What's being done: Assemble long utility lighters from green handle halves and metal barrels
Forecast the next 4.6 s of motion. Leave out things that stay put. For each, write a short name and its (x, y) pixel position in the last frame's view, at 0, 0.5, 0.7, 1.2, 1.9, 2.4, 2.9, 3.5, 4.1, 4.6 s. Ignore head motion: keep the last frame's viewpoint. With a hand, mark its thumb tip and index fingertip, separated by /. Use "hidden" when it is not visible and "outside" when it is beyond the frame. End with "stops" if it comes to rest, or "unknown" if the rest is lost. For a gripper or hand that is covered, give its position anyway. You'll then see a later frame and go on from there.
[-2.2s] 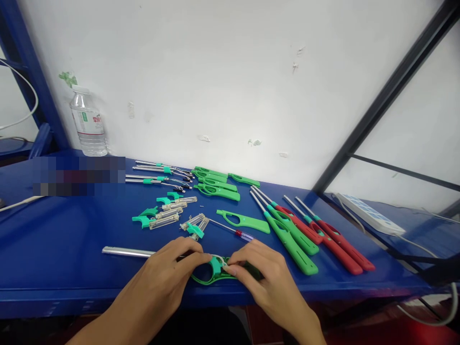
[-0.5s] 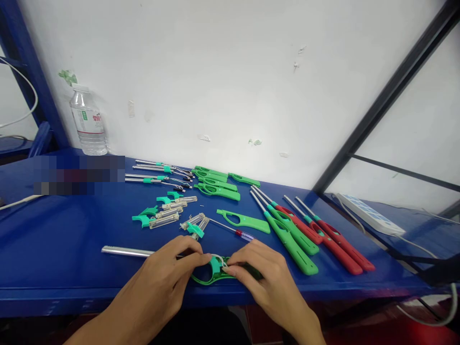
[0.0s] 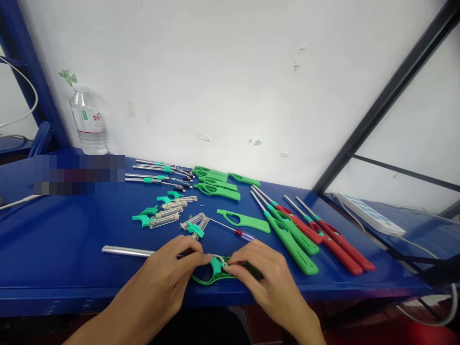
left hand: (192, 256)/(216, 261) (194, 256)/(216, 260) (194, 254)/(216, 259) (193, 255)/(215, 259) (191, 254)/(216, 261) (187, 254)/(214, 262) (188, 253)/(213, 262) (191, 255)/(213, 264) (196, 264)/(214, 263) (205, 270)/(213, 266)
right hand: (226, 264)/(227, 272) (227, 264)/(227, 273) (227, 264)/(227, 272) (226, 265)/(227, 273) (225, 266)/(226, 274) (225, 266)/(226, 273) (222, 273)/(225, 278) (229, 272)/(224, 277) (225, 272)/(225, 278) (225, 272)/(228, 276)

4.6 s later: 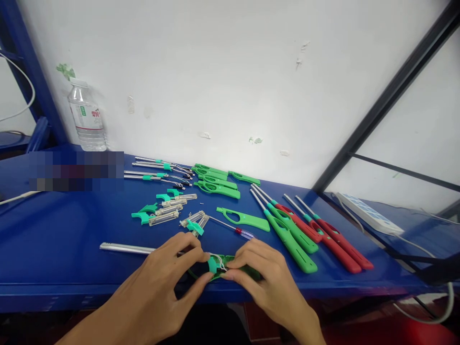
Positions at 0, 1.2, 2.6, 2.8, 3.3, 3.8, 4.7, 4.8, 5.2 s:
left hand: (204, 268)/(212, 263) (204, 267)/(218, 260) (195, 256)/(216, 254) (187, 254)/(213, 260) (185, 257)/(214, 261) (180, 257)/(216, 258) (175, 258)/(213, 262) stops

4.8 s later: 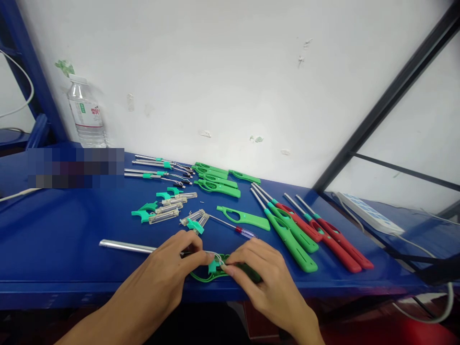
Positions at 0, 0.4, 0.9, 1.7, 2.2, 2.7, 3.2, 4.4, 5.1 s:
left hand: (176, 257)/(214, 262) (176, 255)/(214, 260) (187, 256)/(219, 259) (193, 251)/(215, 258) (195, 251)/(216, 255) (187, 251)/(216, 255) (183, 251)/(215, 256) (205, 265)/(215, 264) (205, 265)/(216, 265)

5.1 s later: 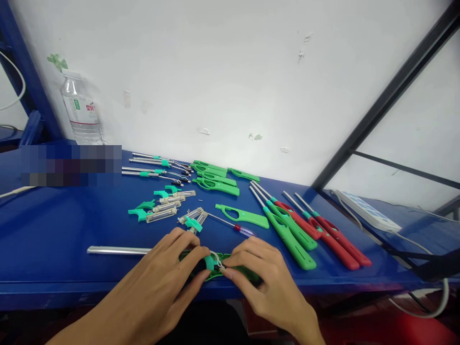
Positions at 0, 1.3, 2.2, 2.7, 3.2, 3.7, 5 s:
left hand: (203, 263)/(214, 264) (201, 263)/(213, 266) (200, 262)/(213, 266) (199, 261)/(214, 267) (199, 262)/(213, 269) (201, 260)/(211, 268) (182, 247)/(209, 256)
right hand: (224, 267)/(224, 274) (224, 269)/(220, 275) (221, 268)/(221, 273) (219, 267)/(222, 276) (216, 271)/(222, 274) (217, 271)/(217, 265) (218, 268)/(216, 270)

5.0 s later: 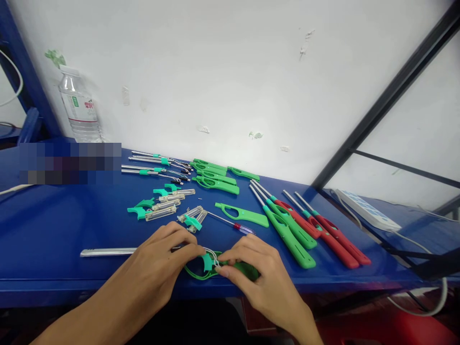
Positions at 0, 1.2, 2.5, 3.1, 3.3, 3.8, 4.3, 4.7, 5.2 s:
left hand: (181, 245)/(208, 254) (179, 247)/(210, 257) (180, 248)/(210, 256) (179, 252)/(208, 258) (188, 258)/(210, 258) (200, 262)/(211, 264) (200, 260)/(210, 265) (201, 259)/(213, 259) (201, 259)/(211, 263)
right hand: (217, 266)/(215, 268) (220, 254)/(209, 255) (223, 251)/(217, 261) (219, 251)/(214, 256) (225, 249)/(220, 251) (218, 264)/(223, 269) (213, 269)/(221, 272) (214, 274)/(221, 276) (217, 272)/(219, 276)

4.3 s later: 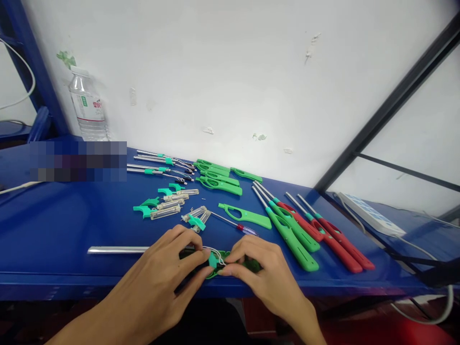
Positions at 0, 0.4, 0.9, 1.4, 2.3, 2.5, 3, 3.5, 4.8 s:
left hand: (205, 259)/(215, 265) (206, 259)/(218, 259) (206, 259)/(216, 263) (206, 262)/(216, 262) (205, 263)/(220, 258) (205, 262)/(220, 258) (205, 262)/(220, 258) (206, 262)/(220, 258) (204, 262)/(219, 243)
right hand: (218, 269)/(225, 272) (219, 274)/(225, 277) (222, 272)/(224, 276) (223, 270)/(222, 274) (250, 223)/(243, 210) (245, 227)/(241, 210) (241, 233)/(235, 210) (240, 230)/(240, 211) (250, 225)/(242, 213)

